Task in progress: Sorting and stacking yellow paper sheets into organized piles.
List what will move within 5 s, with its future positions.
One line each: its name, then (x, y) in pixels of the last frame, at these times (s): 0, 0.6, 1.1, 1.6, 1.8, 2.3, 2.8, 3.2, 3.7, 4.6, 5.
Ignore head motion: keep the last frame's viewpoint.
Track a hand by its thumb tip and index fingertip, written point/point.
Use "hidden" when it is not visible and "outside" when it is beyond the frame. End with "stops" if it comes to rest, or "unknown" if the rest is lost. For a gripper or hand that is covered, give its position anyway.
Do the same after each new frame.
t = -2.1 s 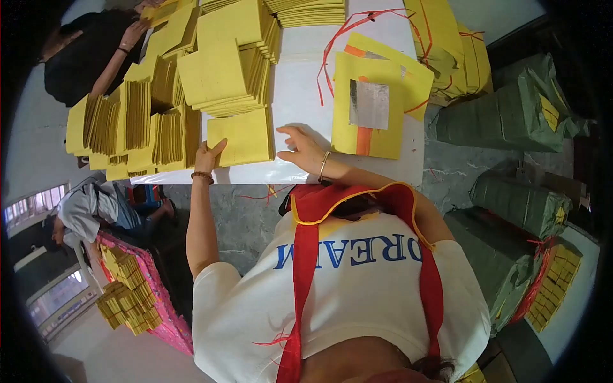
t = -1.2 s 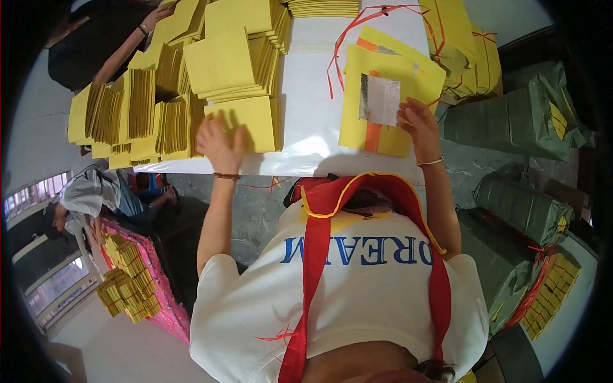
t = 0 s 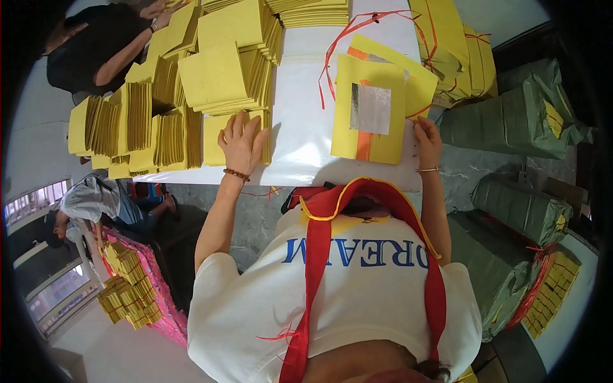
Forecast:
left hand: (263, 133)/(255, 119) (247, 88)/(240, 73) (246, 82)/(239, 68) (351, 149)/(356, 133) (349, 158)/(358, 139) (351, 137)/(347, 135) (347, 130)/(346, 130) (346, 126)/(344, 128) (346, 125)/(345, 128) (347, 149)/(371, 142) (350, 162)/(369, 142)
right hand: (417, 125)/(418, 117) (415, 127)/(415, 119) (412, 126)/(413, 117) (406, 124)/(410, 110) (390, 136)/(388, 128) (411, 122)/(391, 125) (408, 122)/(391, 121) (403, 125)/(395, 119) (386, 137)/(391, 120) (394, 140)/(391, 128) (400, 140)/(395, 129)

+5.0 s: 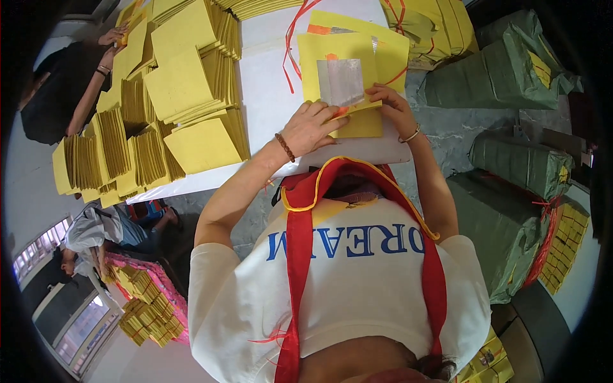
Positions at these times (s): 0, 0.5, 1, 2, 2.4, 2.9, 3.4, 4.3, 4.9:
yellow paper sheets with silver foil patch: (339, 81) (339, 76) (341, 79) (338, 77) (337, 76) (338, 72) (339, 69) (195, 188) (197, 145)
left hand: (331, 142)/(346, 119) (327, 112)/(327, 108) (309, 112)/(327, 97) (312, 86)/(310, 86) (312, 84)/(304, 82) (349, 100)/(349, 79) (349, 114)/(351, 87) (189, 202)/(201, 177) (205, 158)/(213, 136)
right hand: (381, 110)/(372, 100) (373, 105)/(371, 90) (380, 109)/(378, 93) (367, 95)/(376, 79) (367, 92)/(375, 83) (366, 93)/(374, 85) (349, 123)/(358, 95) (363, 122)/(355, 103) (362, 122)/(356, 104)

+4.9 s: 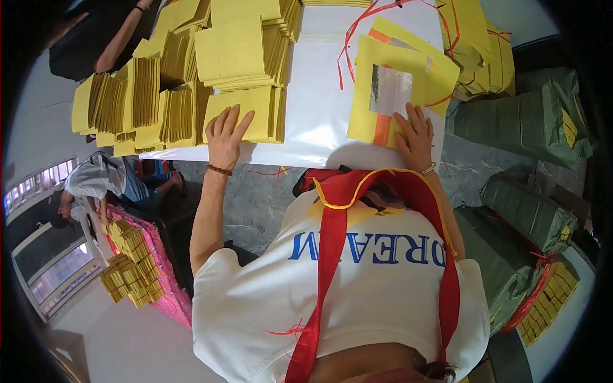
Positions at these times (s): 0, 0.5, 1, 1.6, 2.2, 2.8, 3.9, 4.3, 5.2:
yellow paper sheets with silver foil patch: (239, 114) (250, 110) (265, 121) stops
left hand: (235, 131)/(250, 111) (243, 147)/(259, 117) (250, 149)/(260, 113) (355, 144)/(368, 124) (356, 135)/(363, 129) (356, 115)/(353, 114) (353, 119)/(354, 119) (367, 134)/(383, 130) (367, 116)/(366, 112)
right hand: (398, 134)/(396, 115) (398, 134)/(396, 115) (409, 121)/(409, 106) (405, 122)/(407, 107) (406, 121)/(406, 108) (422, 115)/(407, 107) (405, 126)/(405, 111) (410, 126)/(405, 111) (410, 130)/(410, 109)

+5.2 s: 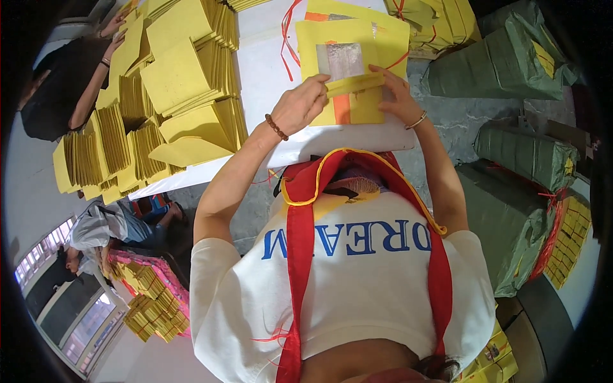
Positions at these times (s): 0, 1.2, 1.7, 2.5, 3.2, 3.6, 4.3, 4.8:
yellow paper sheets with silver foil patch: (339, 61) (338, 73) (340, 68) (337, 65) (337, 65) (328, 53) (96, 162) (180, 141)
left hand: (324, 99)/(323, 95) (315, 111)/(318, 103) (317, 79)/(313, 79) (348, 95)/(347, 69) (346, 104)/(354, 78) (353, 78)/(346, 71) (134, 178)/(121, 163) (199, 149)/(206, 126)
right hand: (374, 101)/(370, 80) (370, 114)/(365, 104) (369, 87)/(378, 67) (369, 84)/(375, 68) (357, 113)/(362, 86) (319, 162)/(306, 164) (249, 158)/(224, 146) (255, 157)/(234, 147)

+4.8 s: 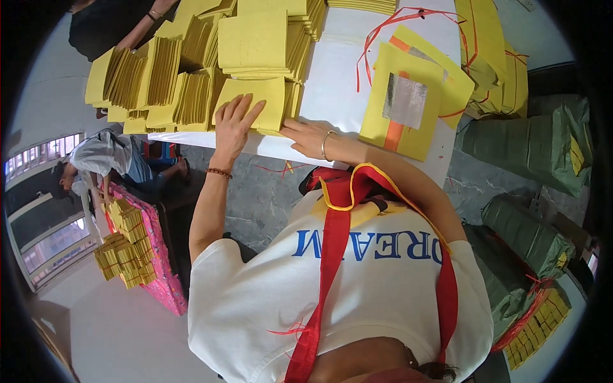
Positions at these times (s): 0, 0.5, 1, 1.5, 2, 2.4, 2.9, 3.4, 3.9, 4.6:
yellow paper sheets with silver foil patch: (251, 103) (256, 105) (272, 104) stops
left hand: (244, 119)/(260, 100) (270, 139)/(265, 106) (261, 122)/(262, 104) (289, 111)/(294, 95) (368, 142)/(378, 130) (375, 132)/(372, 128) (373, 124)/(372, 121) (372, 126)/(371, 125) (372, 123)/(372, 124) (374, 122)/(374, 122)
right hand: (294, 147)/(278, 130) (296, 130)/(291, 107) (297, 148)/(283, 129) (409, 124)/(409, 109) (407, 127)/(407, 111) (408, 126)/(408, 116) (441, 129)/(418, 123) (441, 127)/(419, 121) (440, 127)/(419, 121) (419, 139)/(417, 125)

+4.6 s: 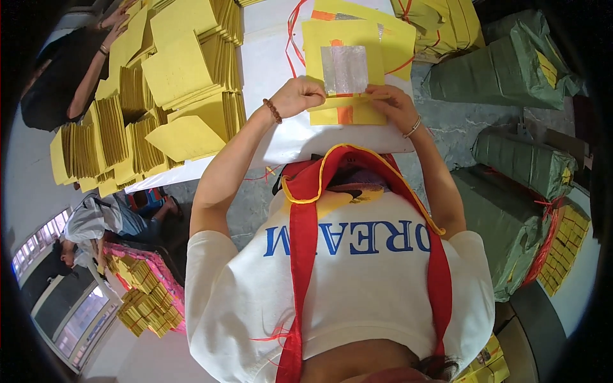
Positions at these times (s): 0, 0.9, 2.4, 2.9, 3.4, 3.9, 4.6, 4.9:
yellow paper sheets with silver foil patch: (344, 67) (345, 86) (343, 72) (344, 71) (343, 64) (347, 52) (192, 126) (202, 126)
left hand: (322, 102)/(322, 103) (315, 127)/(326, 115) (355, 103)/(359, 78) (348, 112)/(352, 87) (342, 96)/(350, 82) (342, 85)/(349, 76) (190, 149)/(195, 130) (203, 153)/(205, 131)
right hand: (375, 103)/(369, 90) (378, 131)/(367, 116) (371, 91)/(377, 80) unknown

